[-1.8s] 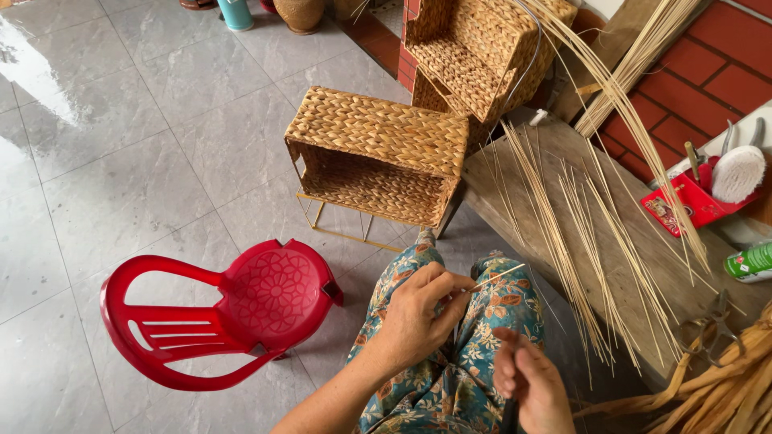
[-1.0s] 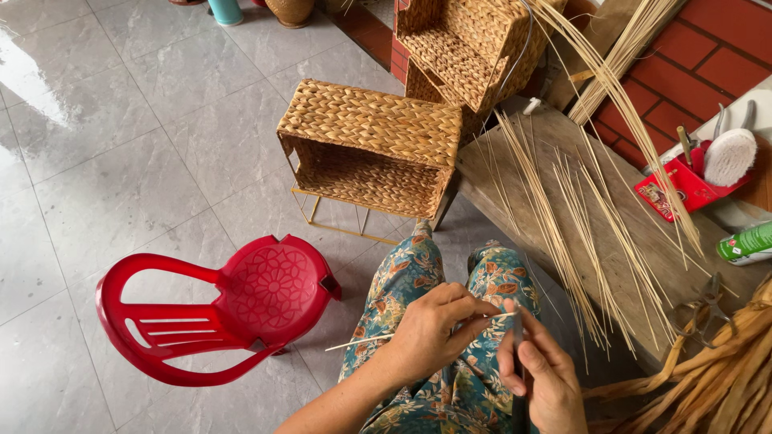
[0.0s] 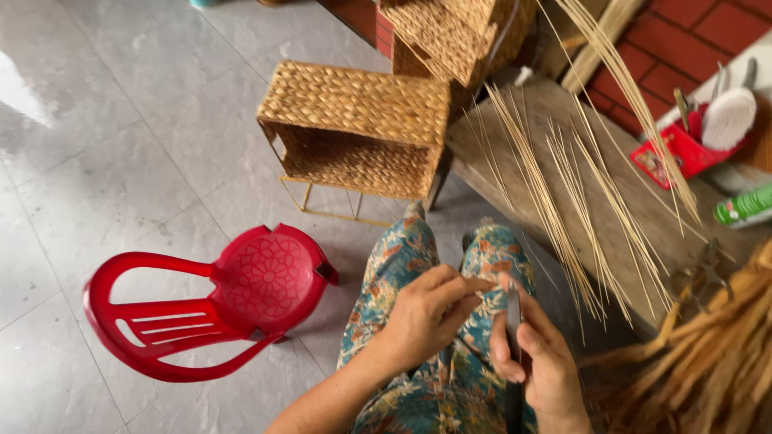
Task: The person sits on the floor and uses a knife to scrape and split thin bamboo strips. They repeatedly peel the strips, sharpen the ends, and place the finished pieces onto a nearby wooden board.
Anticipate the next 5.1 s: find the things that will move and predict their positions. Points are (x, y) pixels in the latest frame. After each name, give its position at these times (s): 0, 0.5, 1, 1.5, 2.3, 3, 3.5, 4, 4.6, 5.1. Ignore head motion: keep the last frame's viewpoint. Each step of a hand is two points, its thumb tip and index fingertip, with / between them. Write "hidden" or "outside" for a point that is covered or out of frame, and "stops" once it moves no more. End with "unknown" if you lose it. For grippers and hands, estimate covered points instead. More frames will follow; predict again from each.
knife with black handle: (514, 350) (510, 342) (554, 322) (517, 321) (564, 322) (502, 324) (533, 323) (569, 322) (614, 351) (504, 327)
thin bamboo strip: (464, 297) (478, 287) (474, 294) (482, 286) (507, 273) (536, 292) (522, 305) (510, 313) (463, 277) (540, 296)
left hand: (478, 298)/(489, 280) (474, 295)/(482, 276) (471, 305)/(475, 293) (478, 292)/(479, 282) (441, 294)/(443, 289) (459, 311)/(460, 305) (445, 321)/(449, 315) (437, 327)/(438, 322) (414, 297)/(419, 297) (472, 310)/(475, 311)
right hand: (527, 323)/(503, 279) (529, 320)/(505, 278) (580, 307)/(560, 272) (530, 308)/(514, 268) (585, 305)/(565, 264) (490, 316)/(490, 299) (527, 311)/(523, 300) (567, 308)/(561, 302) (628, 329)/(631, 303) (499, 329)/(497, 298)

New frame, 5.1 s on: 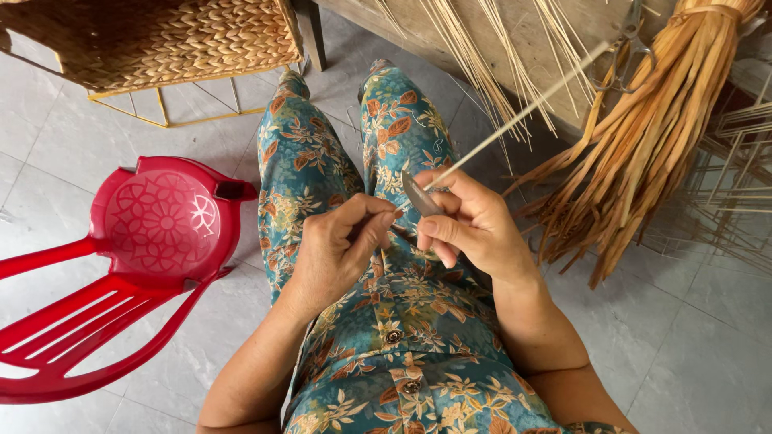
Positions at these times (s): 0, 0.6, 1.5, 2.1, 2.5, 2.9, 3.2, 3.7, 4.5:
knife with black handle: (432, 215) (484, 203) (517, 190) (577, 193) (460, 207) (487, 193) (536, 183) (446, 247) (484, 186)
thin bamboo strip: (464, 160) (457, 188) (441, 202) (395, 177) (437, 164) (441, 177) (434, 184) (317, 121) (460, 160)
left hand: (388, 214)/(393, 212) (375, 239)/(383, 234) (359, 251)/(364, 243) (323, 230)/(328, 228) (367, 218)/(370, 215) (363, 231)/(364, 225) (345, 234)/(349, 230) (339, 164)/(347, 155) (376, 199)/(386, 181)
right hand: (426, 221)/(416, 181) (479, 186)/(466, 175) (524, 163)/(509, 154) (596, 137)/(592, 119) (453, 209)/(446, 163) (477, 173)/(467, 158) (550, 143)/(539, 125) (449, 238)/(425, 217) (485, 171)/(463, 139)

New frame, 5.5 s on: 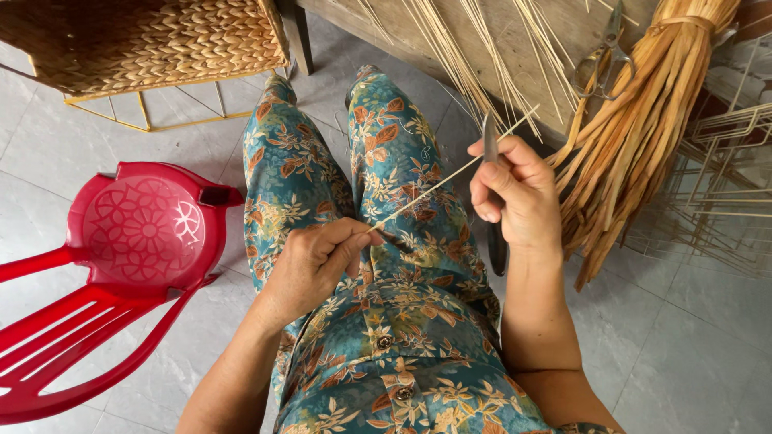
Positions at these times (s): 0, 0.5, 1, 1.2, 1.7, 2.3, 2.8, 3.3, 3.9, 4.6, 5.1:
knife with black handle: (493, 189) (476, 200) (458, 184) (503, 183) (432, 209) (439, 175) (483, 90) (497, 35) outside (567, 56) (556, 59)
thin bamboo strip: (437, 186) (421, 159) (431, 175) (431, 182) (421, 159) (332, 101) (444, 36) (467, 1) outside hidden hidden
left hand: (364, 235)/(375, 239) (358, 222)/(370, 225) (366, 231)/(376, 234) (358, 235)/(368, 238) (373, 227)/(391, 239) (347, 180)/(372, 185) (358, 91)/(365, 73) (340, 79)/(350, 75) (349, 78)/(360, 74) stops
right hand: (490, 162)/(480, 154) (483, 180)/(472, 143) (457, 178)/(446, 159) (507, 150)/(496, 133) (435, 205)/(418, 174) (434, 181)/(423, 167) (459, 104)/(459, 102) (475, 40)/(483, 42) outside/(395, 6) (546, 59)/(553, 53) (539, 58)/(541, 58)

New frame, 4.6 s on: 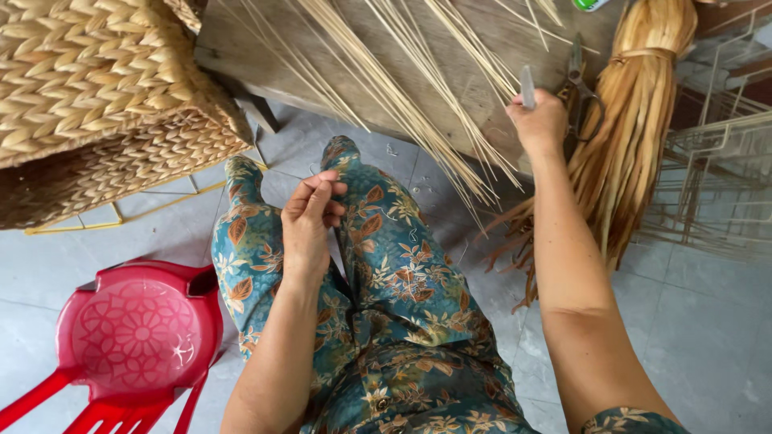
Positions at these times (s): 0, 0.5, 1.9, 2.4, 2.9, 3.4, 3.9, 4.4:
knife with black handle: (530, 102) (519, 108) (498, 237) (414, 267) (405, 286) (422, 293) (398, 323) (421, 312)
thin bamboo strip: hidden hidden (303, 199) (371, 254) (417, 244) (425, 269) (428, 268) (429, 294)
left hand: (324, 183)/(334, 175) (327, 181)/(335, 174) (322, 196)/(334, 182) (344, 267)/(358, 243) (374, 312)/(374, 297) (368, 340)/(373, 329) (376, 341)/(377, 337) (373, 357)/(380, 351)
right hand: (510, 107)/(516, 101) (503, 109)/(505, 108) (477, 217)/(467, 206) (410, 266)/(392, 234) (402, 293)/(383, 264) (415, 298)/(398, 286) (399, 331)/(381, 309) (420, 314)/(403, 303)

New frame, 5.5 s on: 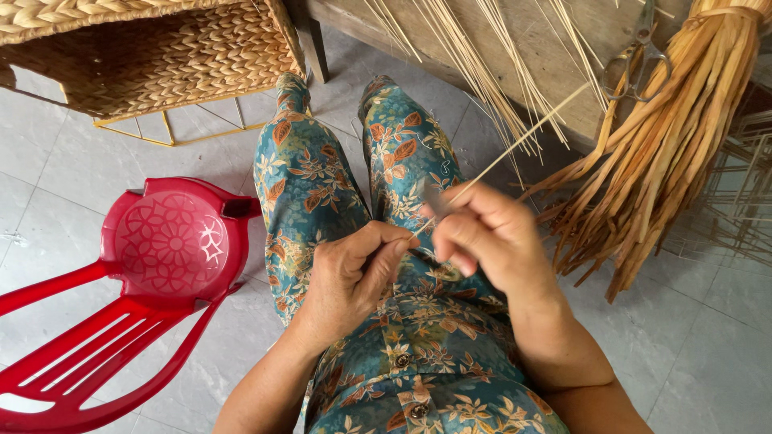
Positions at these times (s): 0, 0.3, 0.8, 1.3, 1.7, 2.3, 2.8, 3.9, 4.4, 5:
knife with black handle: (445, 219) (517, 197) (610, 170) (448, 215) (515, 195) (507, 209) (477, 174) (519, 151) (383, 200) (530, 129)
thin bamboo strip: (470, 184) (466, 202) (432, 191) (483, 166) (458, 191) (427, 188) (420, 206) (403, 188) (400, 141) (336, 152)
left hand: (402, 242)/(411, 242) (399, 251)/(408, 249) (375, 245)/(384, 242) (416, 226)/(417, 220) (397, 234)/(400, 230) (381, 232)/(383, 226) (376, 243)/(379, 236) (347, 237)/(351, 228) (339, 206)/(342, 196) (304, 185)/(304, 180)
right hand: (449, 218)/(434, 212) (511, 172)/(494, 169) (631, 127)/(614, 119) (446, 217)/(433, 191) (507, 171)/(491, 156) (502, 192)/(493, 148) (478, 176)/(461, 166) (513, 144)/(497, 132) (390, 209)/(370, 185) (523, 116)/(515, 88)

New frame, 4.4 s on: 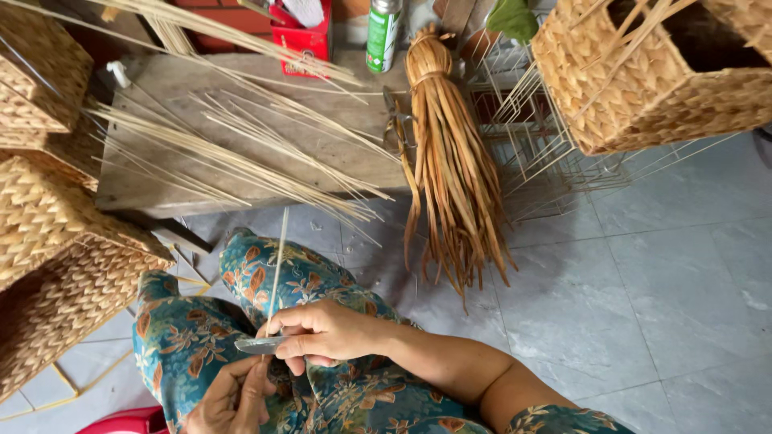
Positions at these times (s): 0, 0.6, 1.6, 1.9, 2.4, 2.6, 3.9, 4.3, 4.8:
knife with black handle: (275, 346) (351, 230) (302, 327) (310, 322) (292, 343) (300, 326) (357, 274) (376, 264) (298, 352)
thin bamboo strip: (275, 289) (255, 318) (275, 332) (297, 289) (292, 268) (294, 278) (299, 329) (292, 311) (293, 309)
left hand: (259, 368)/(260, 358) (240, 363)/(239, 359) (215, 401)/(215, 392) (250, 403)/(250, 384) (265, 378)/(268, 365) (265, 389)/(273, 380) (259, 421)/(267, 408) (255, 416)/(267, 402) (270, 384)/(277, 370)
right hand: (282, 351)/(259, 342) (339, 227)/(324, 213) (301, 336)/(275, 312) (299, 320)/(279, 307) (293, 351)/(273, 335) (298, 330)/(283, 326) (343, 249)/(331, 245) (357, 237)/(342, 225) (303, 354)/(280, 342)

